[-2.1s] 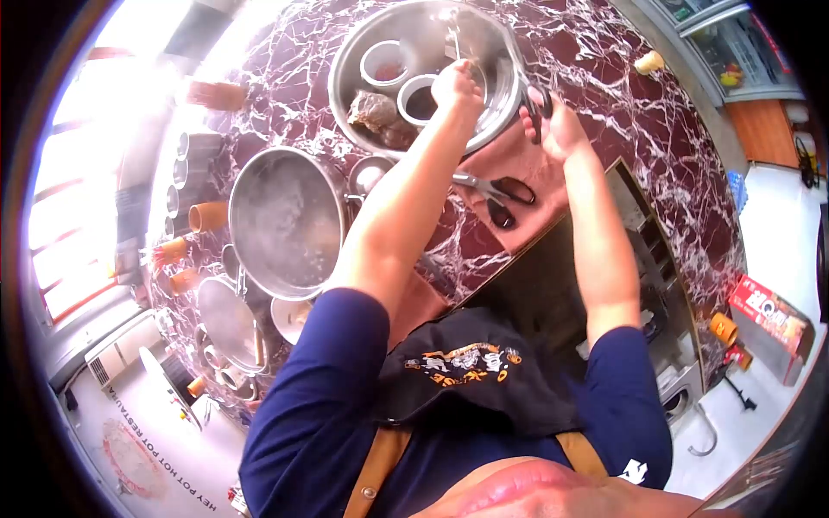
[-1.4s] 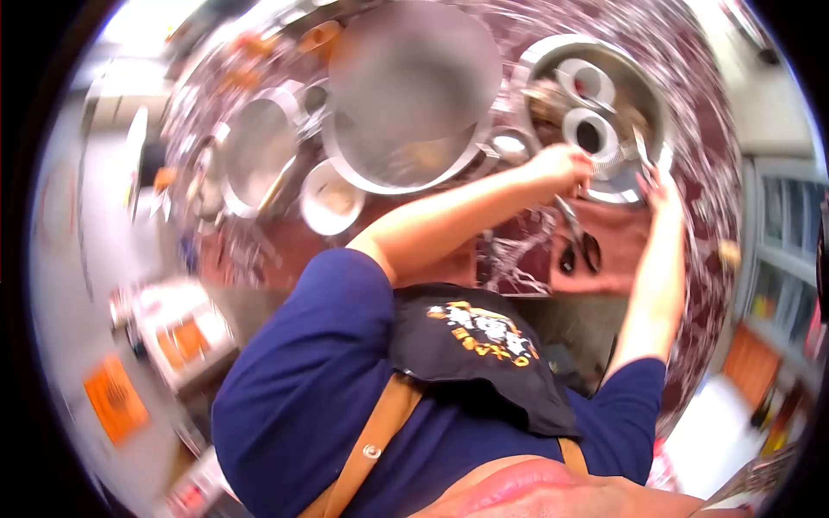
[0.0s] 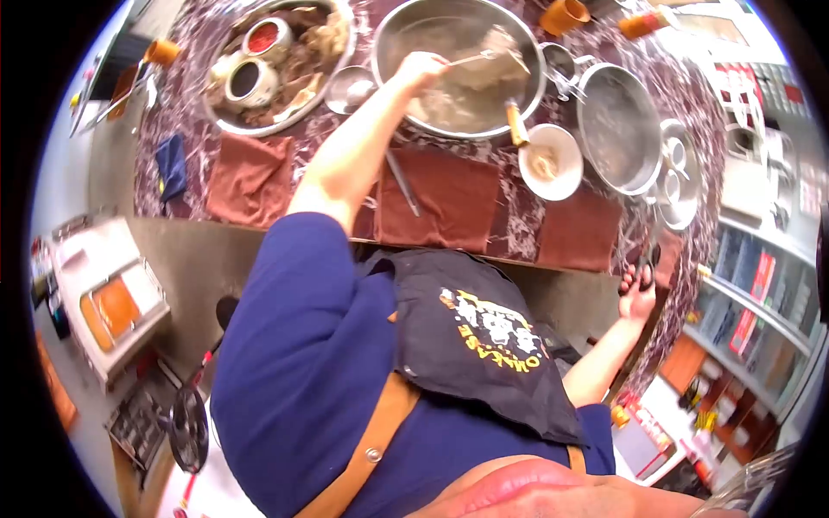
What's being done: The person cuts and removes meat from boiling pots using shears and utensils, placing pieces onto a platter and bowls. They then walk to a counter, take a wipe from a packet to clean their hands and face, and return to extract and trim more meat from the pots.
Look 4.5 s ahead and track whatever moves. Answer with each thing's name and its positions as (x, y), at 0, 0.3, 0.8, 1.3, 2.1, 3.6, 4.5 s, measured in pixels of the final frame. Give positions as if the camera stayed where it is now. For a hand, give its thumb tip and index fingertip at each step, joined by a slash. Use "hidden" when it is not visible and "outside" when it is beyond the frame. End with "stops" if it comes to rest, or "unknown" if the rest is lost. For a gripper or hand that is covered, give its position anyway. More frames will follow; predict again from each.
long metal meat fork: (469, 58) (461, 50) (421, 8) (285, 30) (275, 66) (316, 67) (283, 73)
black-handled kitchen shears: (648, 253) (634, 232) (586, 213) (376, 32) (331, 3) hidden (349, 28)
large flat sheet of tripe: (492, 60) (483, 62) (467, 9) (295, 21) (290, 46) (322, 57) (327, 54)
left hand: (448, 69)/(448, 68) (439, 68)/(442, 66) (401, 28)/(407, 24) (268, 59)/(275, 54) (261, 91)/(267, 85) (307, 76)/(310, 78) (270, 93)/(274, 95)
right hand: (650, 270)/(643, 266) (638, 247)/(632, 243) (587, 232)/(585, 217) (366, 51)/(382, 43) (324, 8)/outside (318, 6)/(318, 7) (357, 26)/(351, 17)

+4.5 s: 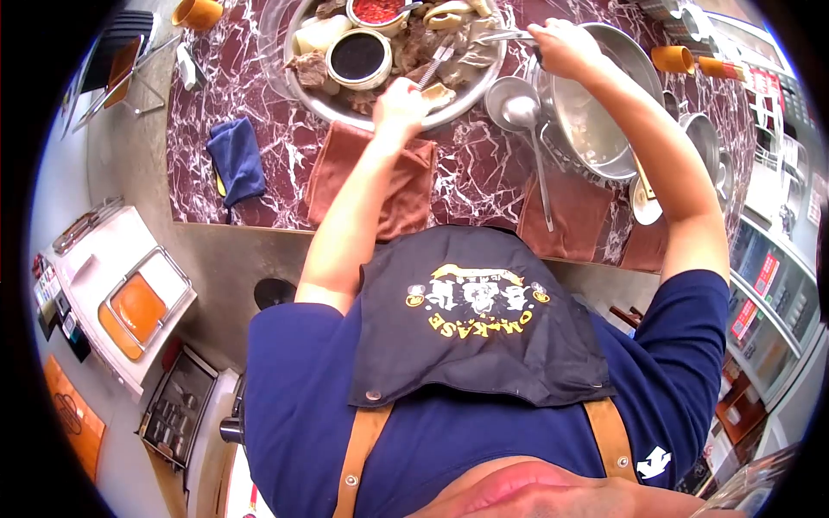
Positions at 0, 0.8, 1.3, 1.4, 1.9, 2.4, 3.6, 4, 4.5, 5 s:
long metal meat fork: (434, 65) (456, 109) (512, 164) (504, 175) (468, 177) (542, 136) (605, 137) (604, 132) (542, 155) (350, 129)
black-handled kitchen shears: (521, 35) (589, 228) stops
wooden-handled mesh strainer: (628, 145) (628, 145) (636, 134) (636, 127) (636, 155) (645, 155) (652, 158) (659, 158) (650, 152) (638, 160)
small pinkish meat chunk: hidden hidden hidden hidden hidden (626, 171) (635, 171) (623, 137) (577, 118) (377, 98)
left hand: (419, 88)/(416, 89) (443, 132)/(445, 128) (499, 195)/(499, 189) (491, 206)/(492, 199) (464, 211)/(465, 205) (520, 167)/(518, 160) (597, 132)/(589, 127) (591, 135)/(586, 131) (525, 177)/(527, 171) (333, 159)/(337, 155)
right hand: (548, 46)/(534, 28) (584, 259)/(600, 241) (647, 171)/(642, 172) (648, 170)/(644, 168) (682, 189)/(671, 175) (697, 195)/(683, 179) (700, 201)/(688, 185) (701, 209)/(690, 193) (694, 210)/(683, 193) (674, 219)/(664, 203)

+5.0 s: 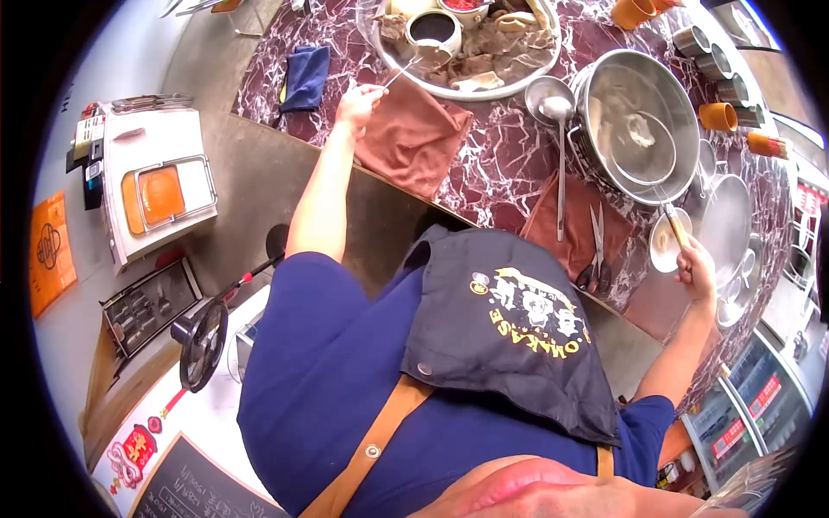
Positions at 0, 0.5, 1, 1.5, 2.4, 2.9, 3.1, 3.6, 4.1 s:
long metal meat fork: (402, 73) (370, 4) outside outside (503, 75) (521, 112) (552, 125) (599, 119) (608, 126)
wooden-handled mesh strainer: (657, 184) (648, 178) (650, 182) (660, 184) (700, 185) (644, 164) (657, 168) (659, 185) (661, 187)
small pinkish meat chunk: (431, 58) (394, 9) outside (390, 2) (389, 10) stops
pale tube-shaped piece of meat: (586, 123) (586, 123) (586, 123) (586, 123) (586, 123) (587, 123) (589, 121) (591, 129) (599, 135)
left hand: (379, 90)/(384, 89) (349, 14)/(350, 15) outside outside (475, 92)/(474, 94) (501, 130)/(500, 130) (530, 136)/(528, 132) (584, 107)/(580, 103) (586, 127)/(585, 123)
right hand: (684, 244)/(677, 229) (669, 240)/(662, 225) (667, 239)/(661, 227) (671, 238)/(663, 229) (684, 254)/(699, 235) (654, 227)/(656, 204) (672, 235)/(670, 213) (663, 254)/(665, 232) (658, 267)/(661, 244)

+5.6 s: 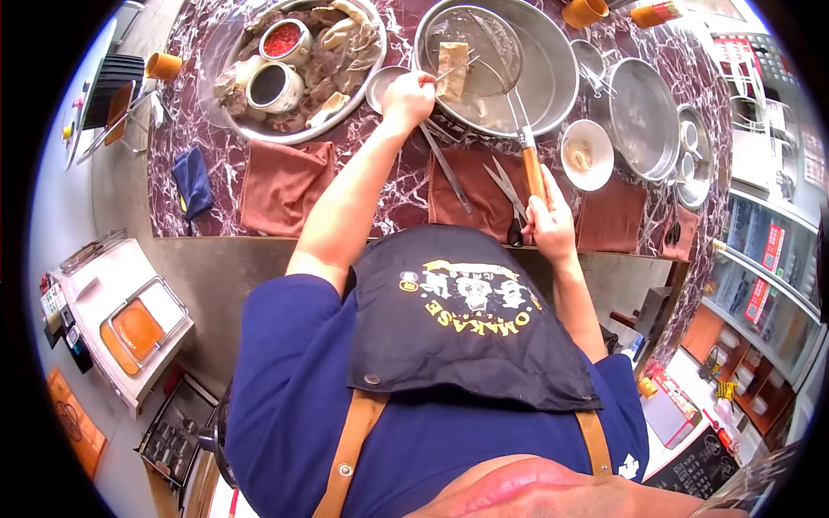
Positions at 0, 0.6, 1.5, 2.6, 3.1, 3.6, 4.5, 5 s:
long metal meat fork: (456, 69) (419, 76) (425, 62) (216, 84) (212, 75) (240, 106) (349, 136) (367, 121)
wooden-handled mesh strainer: (514, 93) (507, 101) (498, 103) (261, 29) (266, 24) (534, 56) (524, 103) (593, 79)
pale tube-shaped piece of meat: (452, 70) (459, 77) (449, 45) (229, 39) (240, 52) stops
left hand: (430, 82)/(433, 79) (388, 92)/(388, 88) (411, 83)/(416, 76) (205, 98)/(207, 94) (205, 98)/(207, 95) (232, 127)/(235, 120) (344, 169)/(345, 162) (355, 156)/(355, 149)
right hand: (532, 199)/(542, 167) (536, 198)/(539, 170) (533, 197)/(533, 168) (303, 74)/(306, 54) (305, 59)/(306, 44) (555, 151)/(563, 129) (572, 142)/(558, 126) (612, 130)/(611, 104)

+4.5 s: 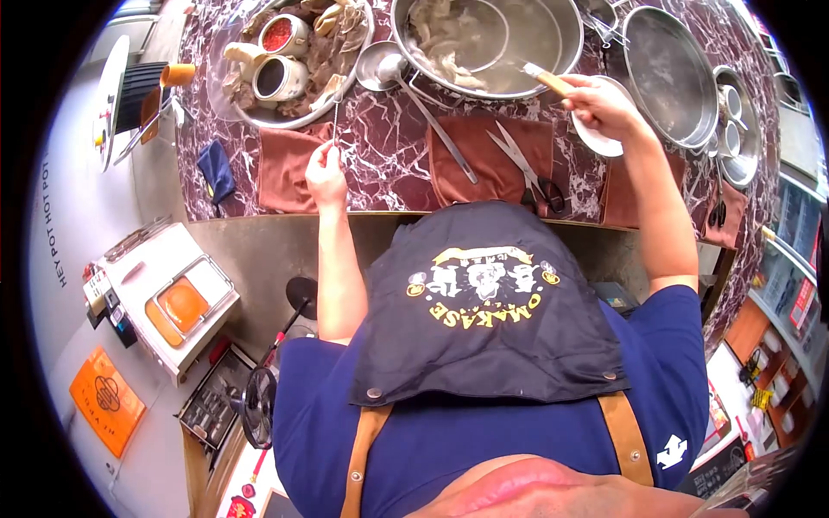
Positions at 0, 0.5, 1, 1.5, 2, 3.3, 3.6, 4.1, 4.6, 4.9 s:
long metal meat fork: (335, 117) (349, 100) (373, 66) (416, 46) (481, 75) outside outside (777, 137) (769, 111) (690, 45)
wooden-handled mesh strainer: (510, 60) (588, 23) (576, 15) (596, 24) (596, 35) (530, 68) (532, 73) hidden hidden hidden
long strip of intestine: hidden hidden hidden (469, 58) (489, 85) outside (643, 16) (784, 162) (765, 148) hidden
left hand: (333, 148)/(335, 141) (340, 135)/(341, 128) (349, 92)/(351, 88) (391, 35)/(391, 31) (448, 59)/(452, 60) (427, 6)/(433, 3) outside (765, 134)/(766, 136) (755, 111)/(757, 112) (681, 73)/(680, 62)
right hand: (570, 97)/(554, 81) (618, 80)/(613, 49) (631, 84)/(624, 56) (637, 88)/(635, 62) (633, 104)/(631, 76) (538, 139)/(545, 114) (554, 149)/(553, 127) (663, 252)/(657, 237) (677, 247)/(670, 235) (676, 191)/(664, 180)

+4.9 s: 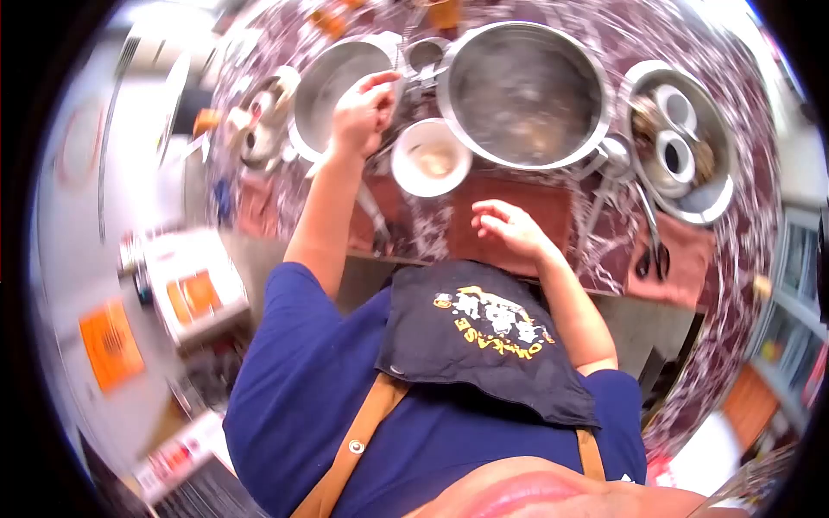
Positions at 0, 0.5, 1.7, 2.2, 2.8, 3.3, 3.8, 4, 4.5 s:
long metal meat fork: (399, 54) (287, 198) (276, 177) (275, 166) (303, 110) (324, 114) (298, 133) (284, 147) (278, 176)
wooden-handled mesh strainer: hidden (310, 139) (355, 99) (344, 111) (351, 99) (352, 95) (340, 77) (339, 102) (341, 131)
left hand: (389, 91)/(398, 79) (281, 214)/(283, 207) (275, 195)/(278, 189) (271, 183)/(274, 178) (290, 126)/(294, 121) (307, 120)/(314, 116) (280, 149)/(284, 145) (270, 173)/(273, 167) (270, 203)/(272, 198)
right hand: (483, 219)/(476, 210) (317, 149)/(319, 163) (381, 111)/(388, 105) (374, 122)/(377, 120) (381, 123)/(384, 115) (380, 120)/(383, 112) (374, 112)/(365, 87) (371, 120)/(370, 104) (376, 127)/(378, 125)

